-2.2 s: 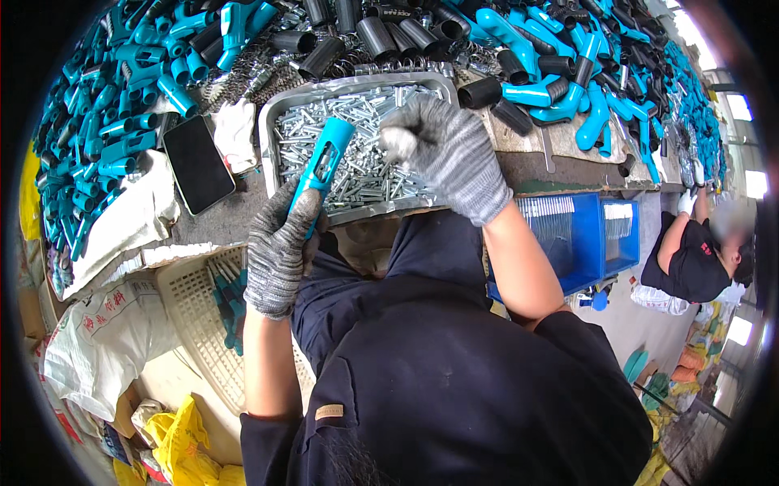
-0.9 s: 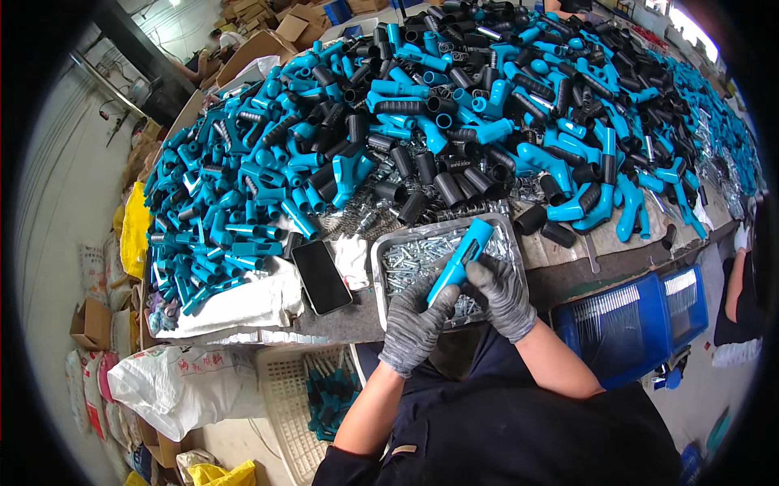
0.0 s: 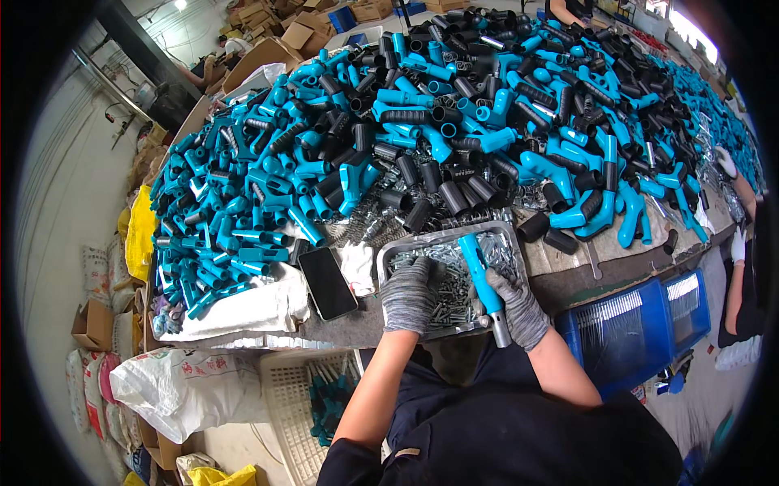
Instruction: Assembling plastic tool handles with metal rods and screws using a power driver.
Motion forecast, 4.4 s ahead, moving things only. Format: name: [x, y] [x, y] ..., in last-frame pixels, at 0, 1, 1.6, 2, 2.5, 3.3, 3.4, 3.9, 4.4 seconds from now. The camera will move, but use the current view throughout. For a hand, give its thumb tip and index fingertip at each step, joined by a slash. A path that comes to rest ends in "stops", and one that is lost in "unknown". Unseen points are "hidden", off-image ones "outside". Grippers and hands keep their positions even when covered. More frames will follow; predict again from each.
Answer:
teal tube housing with metal barrel: [483, 282] [480, 285] [497, 280] [491, 283] [488, 289] [547, 248] [544, 254] [534, 267] [490, 309]
black ribbed plastic sleeve: hidden hidden hidden hidden hidden hidden hidden [481, 217] [441, 280]
left hand: [441, 268]/[430, 268] [478, 287]/[471, 283] [447, 287]/[441, 276] [444, 270]/[441, 270] [476, 287]/[482, 279] [463, 186]/[453, 177] [462, 168]/[455, 155] [463, 231]/[471, 199] [435, 288]/[432, 277]
right hand: [489, 274]/[475, 270] [490, 284]/[473, 279] [506, 265]/[488, 275] [506, 263]/[471, 268] [505, 271]/[458, 279] [564, 238]/[539, 241] [558, 244]/[534, 249] [547, 263]/[519, 268] [499, 315]/[479, 317]

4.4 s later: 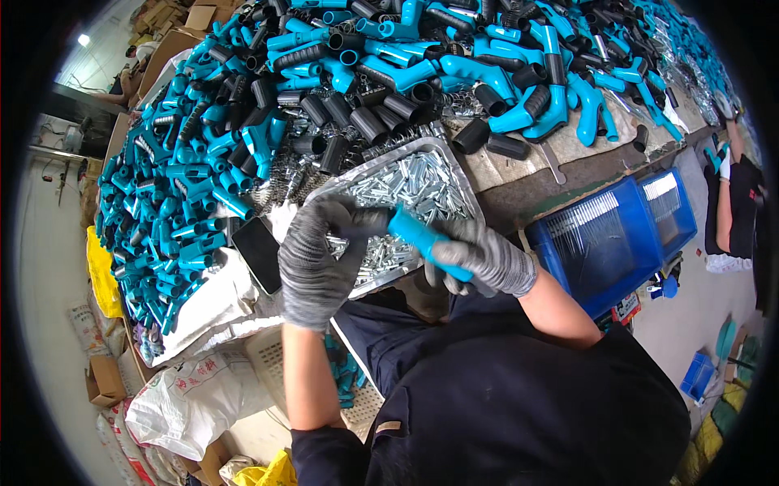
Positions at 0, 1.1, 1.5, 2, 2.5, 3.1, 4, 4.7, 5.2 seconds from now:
teal tube housing with metal barrel: [431, 243] [429, 224] [432, 224] [427, 226] [424, 229] [419, 237] [412, 229] [431, 219] [429, 231]
black ribbed plastic sleeve: [364, 222] [409, 196] [412, 194] [408, 198] [406, 204] [406, 224] [395, 218] [420, 208] [419, 209]
smartphone: [258, 254] [258, 254] [258, 254] [258, 254] [258, 254] [258, 254] [252, 229] [238, 261] [236, 274]
left hand: [362, 233]/[349, 223] [325, 177]/[311, 170] [326, 177]/[312, 168] [321, 162]/[296, 166] [322, 139]/[301, 114] [377, 200]/[365, 203] [276, 242]/[231, 214] [255, 251]/[207, 275] [256, 258]/[207, 304]
right hand: [439, 250]/[423, 254] [412, 198]/[405, 205] [417, 191]/[406, 208] [410, 202]/[405, 215] [407, 212]/[406, 216] [400, 239]/[408, 212] [393, 240]/[383, 211] [417, 223]/[411, 204] [415, 221]/[412, 209]

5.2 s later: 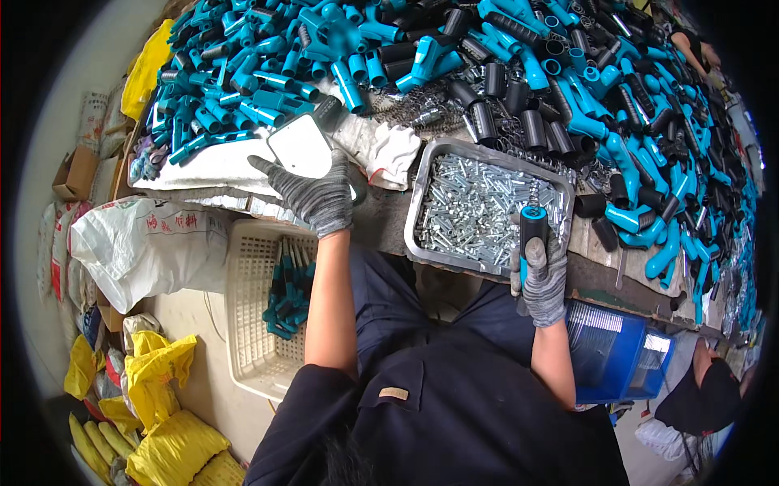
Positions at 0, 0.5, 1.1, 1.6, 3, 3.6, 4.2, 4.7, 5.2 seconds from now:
teal tube housing with metal barrel: [528, 253] [528, 254] [525, 251] [522, 250] [537, 308] [530, 339] [517, 317] [543, 315] [538, 267]
black ribbed plastic sleeve: [533, 230] [533, 230] [525, 231] [517, 227] [532, 269] [520, 308] [510, 286] [542, 284] [540, 237]
smartphone: [307, 153] [278, 140] [269, 146] stops
teal and black pistol-grip handle: [422, 61] [422, 61] [432, 54] [492, 53] [538, 173] [498, 211] [502, 210] [528, 203] [554, 128]
left hand: [339, 153]/[252, 161] [312, 137]/[224, 143] [432, 47]/[416, 14] [488, 71]/[476, 17] [565, 181]/[553, 145] [532, 121]/[558, 122] [589, 140]/[600, 153] [554, 137]/[567, 128] [602, 177]/[581, 123]
right hand: [534, 239]/[518, 222] [533, 239]/[519, 221] [521, 244]/[514, 232] [513, 240]/[523, 218] [564, 257]/[486, 280] [561, 308]/[484, 316] [543, 290]/[504, 294] [571, 271]/[514, 274] [510, 280]/[508, 265]

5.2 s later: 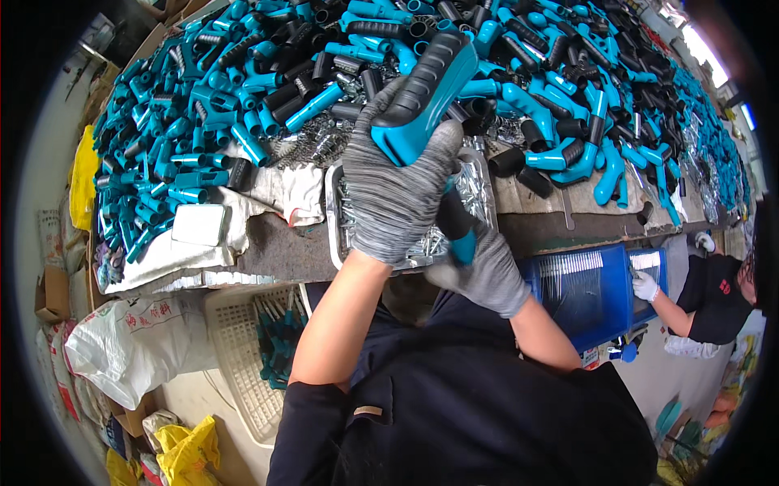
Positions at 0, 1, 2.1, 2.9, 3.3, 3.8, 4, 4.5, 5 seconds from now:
teal tube housing with metal barrel: [463, 244] [526, 244] [520, 251] [523, 262] [533, 257] [517, 266] [515, 250] [463, 316] [419, 292]
black ribbed plastic sleeve: [453, 215] [572, 259] [564, 248] [566, 256] [578, 240] [561, 228] [554, 218] [489, 311] [432, 294]
teal and black pistol-grip handle: [420, 109] [615, 265] [599, 245] [600, 251] [615, 232] [605, 184] [610, 184] [566, 299] [465, 300]
left hand: [469, 135]/[436, 93] [308, 133]/[298, 123] [433, 267]/[423, 247] [448, 296]/[427, 253] [472, 314]/[468, 280] [476, 324]/[466, 327] [468, 308]/[453, 302] [435, 316]/[443, 305] [382, 279]/[374, 270]
right hand: [436, 268]/[436, 253] [490, 246]/[477, 222] [478, 256]/[459, 242] [484, 266]/[466, 256] [479, 270]/[476, 261] [478, 293]/[477, 280] [476, 268]/[482, 263] [466, 330]/[459, 318] [446, 302]/[455, 303]

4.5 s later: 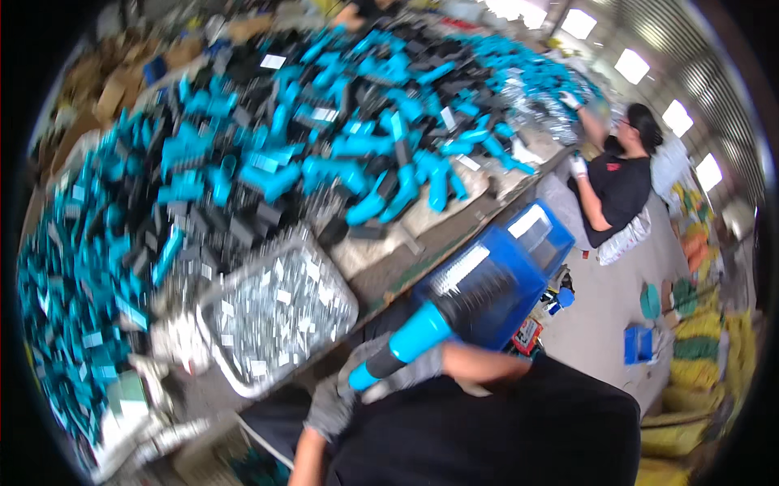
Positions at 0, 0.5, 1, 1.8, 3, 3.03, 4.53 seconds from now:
teal tube housing with metal barrel: [364, 377] [334, 372] [331, 371] hidden hidden hidden hidden
black ribbed plastic sleeve: [383, 361] [346, 369] hidden hidden hidden hidden hidden
teal and black pistol-grip handle: [448, 311] [376, 358] [360, 365] hidden hidden hidden hidden
left hand: [350, 387]/[353, 374] [303, 377]/[292, 372] [294, 379]/[293, 382] [362, 381]/[346, 349] [364, 377]/[352, 357] [363, 375]/[351, 355] [220, 350]/[216, 342]
right hand: [372, 387]/[363, 380] [360, 368]/[370, 365] [338, 372]/[350, 367] [328, 396]/[329, 379] [326, 382]/[322, 354] [325, 380]/[321, 353] [306, 157]/[313, 142]

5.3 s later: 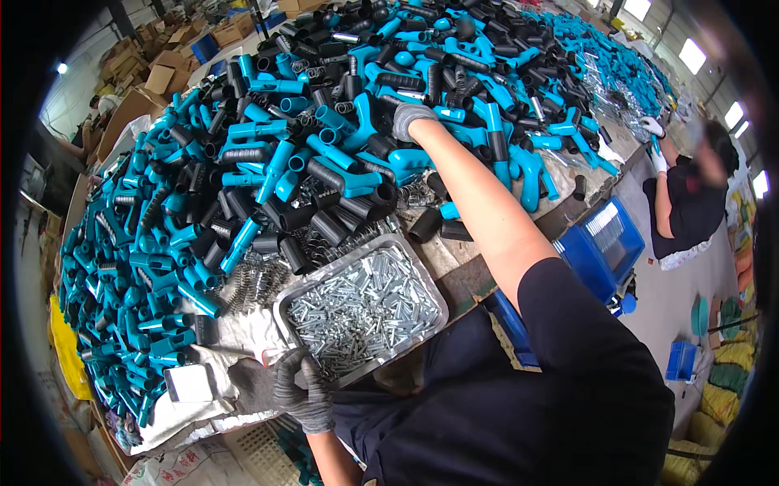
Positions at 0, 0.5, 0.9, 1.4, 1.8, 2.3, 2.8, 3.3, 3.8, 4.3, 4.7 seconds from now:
silver metal tube: hidden hidden [308, 158] [259, 362] [264, 358] [313, 330] [362, 364] [358, 371] [410, 373] [328, 336] [338, 335]
left hand: [305, 360]/[304, 353] [312, 367]/[309, 362] [293, 339]/[278, 319] [270, 362]/[275, 352] [271, 358]/[279, 349] [317, 360]/[303, 340] [384, 375]/[335, 353] [376, 384]/[331, 347] [425, 390]/[407, 357] [334, 333]/[336, 334] [343, 330]/[345, 338]
right hand: [387, 124]/[382, 99] [373, 109]/[389, 108] [306, 178]/[322, 163] [277, 114]/[278, 100] [279, 128]/[286, 115] [313, 301]/[306, 290] [363, 343]/[363, 337] [381, 358]/[370, 339] [427, 371]/[416, 367] [529, 283]/[529, 278] [530, 272]/[530, 274]

